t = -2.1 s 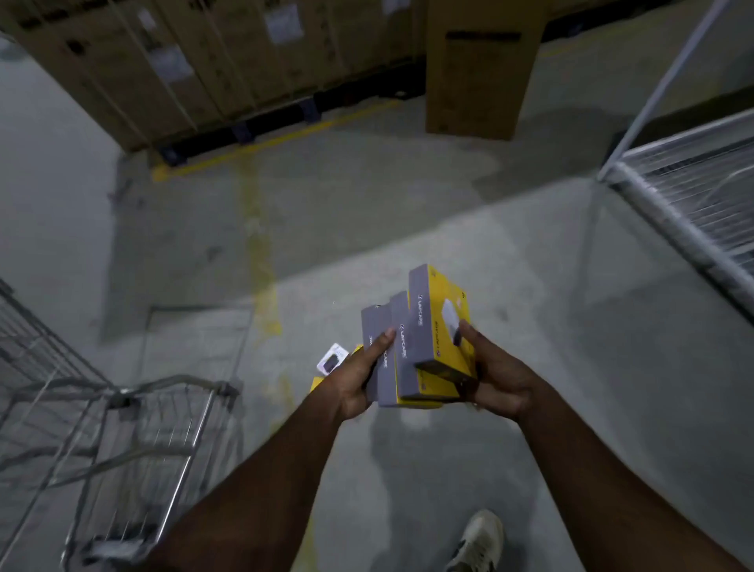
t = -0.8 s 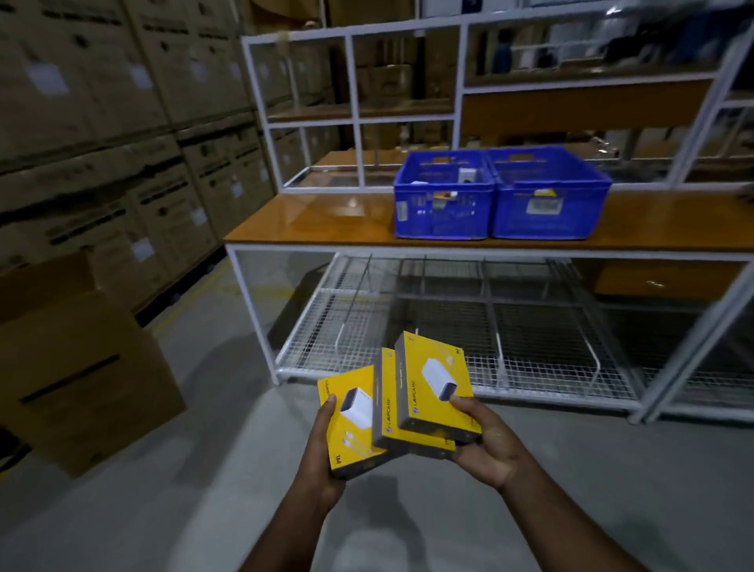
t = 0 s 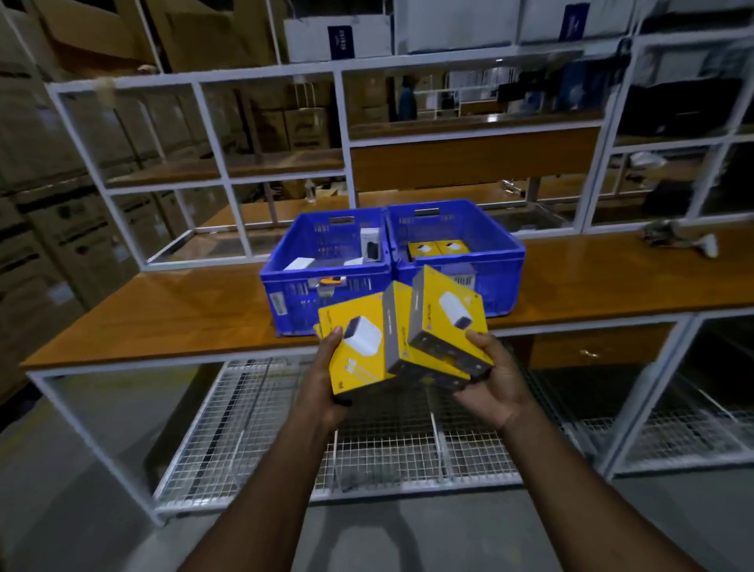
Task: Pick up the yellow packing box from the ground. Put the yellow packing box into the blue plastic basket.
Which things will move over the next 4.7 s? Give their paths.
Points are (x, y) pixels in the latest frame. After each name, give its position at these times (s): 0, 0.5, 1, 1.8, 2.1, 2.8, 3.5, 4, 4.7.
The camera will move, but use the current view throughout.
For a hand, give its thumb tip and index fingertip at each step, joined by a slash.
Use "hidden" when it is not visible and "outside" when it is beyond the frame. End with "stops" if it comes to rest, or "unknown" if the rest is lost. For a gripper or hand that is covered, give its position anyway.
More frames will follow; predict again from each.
stack of yellow boxes: (403, 334) (433, 198) (449, 217) (460, 250) (456, 253) (471, 250) hidden hidden hidden
left hand: (348, 328)/(373, 328) (402, 188)/(393, 205) (441, 221)/(415, 212) (455, 261)/(440, 262) (448, 256)/(431, 259) (376, 219)/(375, 231) (224, 425)/(226, 438) outside unknown
right hand: (464, 330)/(444, 314) (481, 198)/(475, 196) (464, 221)/(480, 210) (469, 261)/(477, 260) (465, 250)/(471, 248) (387, 234)/(388, 228) (239, 402)/(233, 395) outside outside

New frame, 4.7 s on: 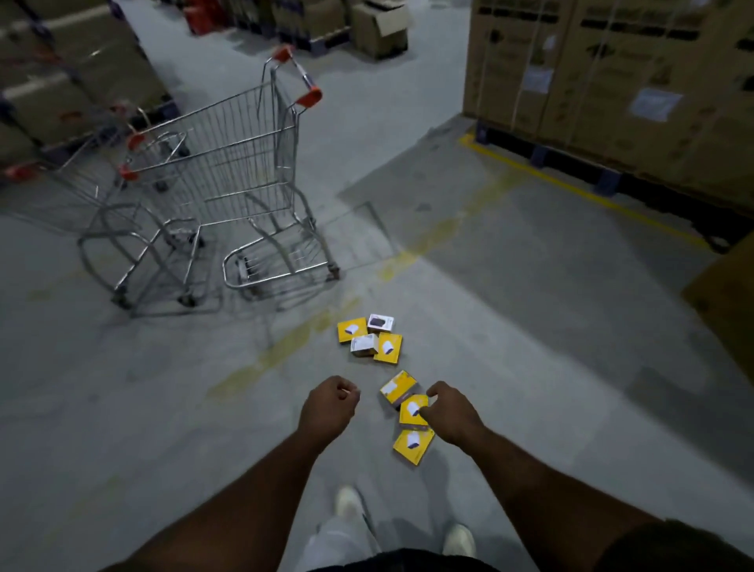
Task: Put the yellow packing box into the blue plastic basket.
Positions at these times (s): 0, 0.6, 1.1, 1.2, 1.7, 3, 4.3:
stack of yellow boxes: (410, 413) (410, 413) (410, 413) (410, 413) (406, 401) (400, 431) (361, 354)
left hand: (358, 393)/(357, 397) (347, 334)/(348, 344) (375, 360)/(376, 363) (387, 369)/(387, 372) (412, 402)/(397, 412) (394, 425)/(395, 425) (353, 348)/(357, 356)
right hand: (423, 409)/(426, 398) (389, 339)/(397, 333) (394, 327)/(397, 323) (395, 332)/(397, 329) (400, 382)/(395, 374) (420, 416)/(417, 412) (368, 343)/(361, 342)

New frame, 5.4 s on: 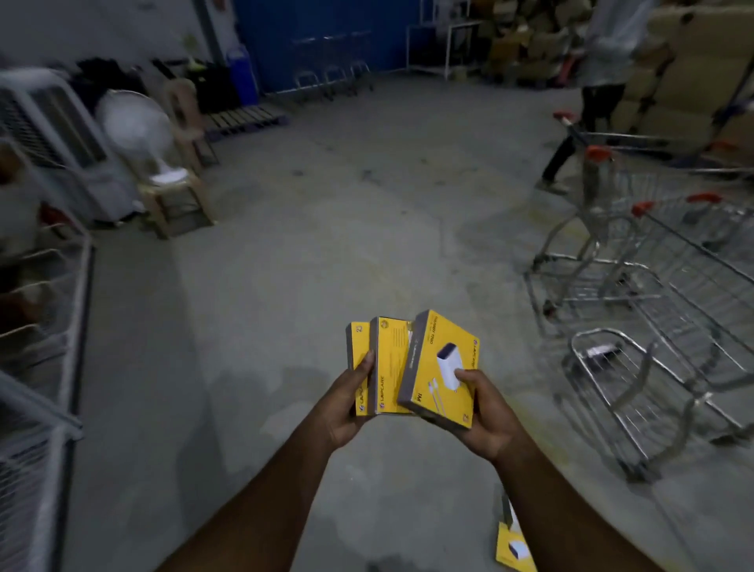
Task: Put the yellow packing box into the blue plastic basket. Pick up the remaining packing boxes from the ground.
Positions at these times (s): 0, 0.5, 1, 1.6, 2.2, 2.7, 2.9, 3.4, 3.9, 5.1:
stack of yellow boxes: (415, 368) (118, 462) outside outside outside outside outside outside outside hidden
left hand: (374, 358)/(389, 358) outside/(71, 459) outside outside unknown
right hand: (447, 376)/(431, 359) (98, 465)/(103, 460) outside outside outside outside outside outside outside (288, 553)/(297, 549)

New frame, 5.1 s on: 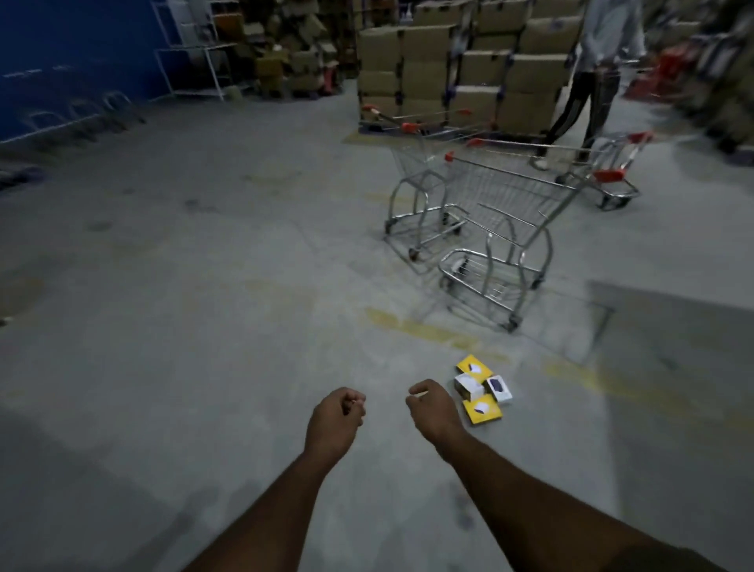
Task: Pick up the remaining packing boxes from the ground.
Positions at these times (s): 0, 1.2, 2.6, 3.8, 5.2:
pair of yellow boxes: (478, 389) (478, 389) (487, 403) (465, 365) (439, 385)
white Halley 20K box: (498, 388) (498, 388) (498, 388) (498, 388) (457, 387)
left hand: (363, 407)/(371, 406) (482, 317)/(477, 321) (484, 404)/(478, 403) (465, 360)/(465, 363) (437, 386)/(444, 391)
right hand: (414, 402)/(416, 399) (515, 323)/(516, 324) (504, 408)/(509, 421) (475, 374)/(481, 371) (455, 388)/(456, 384)

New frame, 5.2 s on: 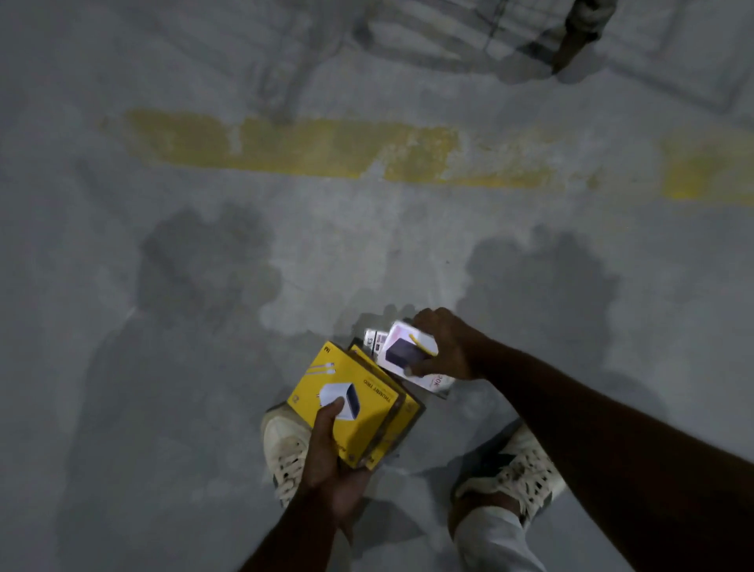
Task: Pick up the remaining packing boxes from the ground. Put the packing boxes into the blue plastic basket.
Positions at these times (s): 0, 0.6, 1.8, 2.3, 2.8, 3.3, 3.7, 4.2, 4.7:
pair of yellow boxes: (353, 403) (321, 357) hidden hidden hidden hidden hidden hidden hidden
white Halley 20K box: (415, 356) (388, 347) hidden hidden hidden hidden hidden hidden hidden
white and brown Portronics box: (373, 342) (357, 328) hidden hidden hidden hidden hidden hidden hidden
left hand: (351, 399)/(377, 385) (301, 353)/(343, 346) unknown
right hand: (406, 370)/(412, 332) (377, 330)/(367, 334) unknown

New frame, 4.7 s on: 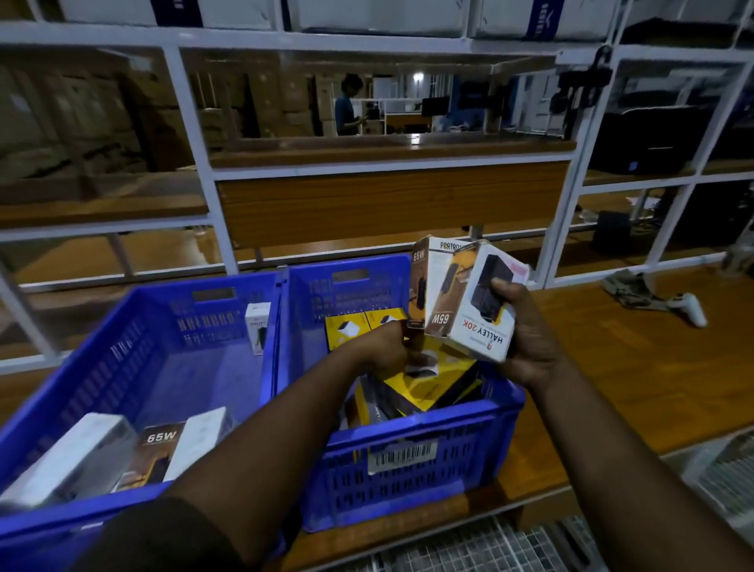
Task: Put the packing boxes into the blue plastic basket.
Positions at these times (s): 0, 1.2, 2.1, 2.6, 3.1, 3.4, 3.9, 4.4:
white Halley 20K box: (481, 301) (254, 333) (170, 429) (157, 435) (163, 305) (143, 307) (165, 308) (148, 303)
white and brown Portronics box: (434, 281) (160, 349) (107, 455) stops
left hand: (437, 367)/(433, 347) (145, 335)/(142, 332) (124, 368)/(127, 353) (150, 375)/(161, 374) (111, 293)/(129, 307) (133, 289)/(141, 294) (155, 298)/(163, 297) (161, 291)/(176, 291)
right hand: (490, 291)/(459, 277) (240, 313)/(234, 318) (143, 371)/(189, 374) (119, 406)/(164, 391) (177, 291)/(172, 297) (161, 302)/(154, 315) (169, 296)/(172, 306) (157, 305)/(159, 306)

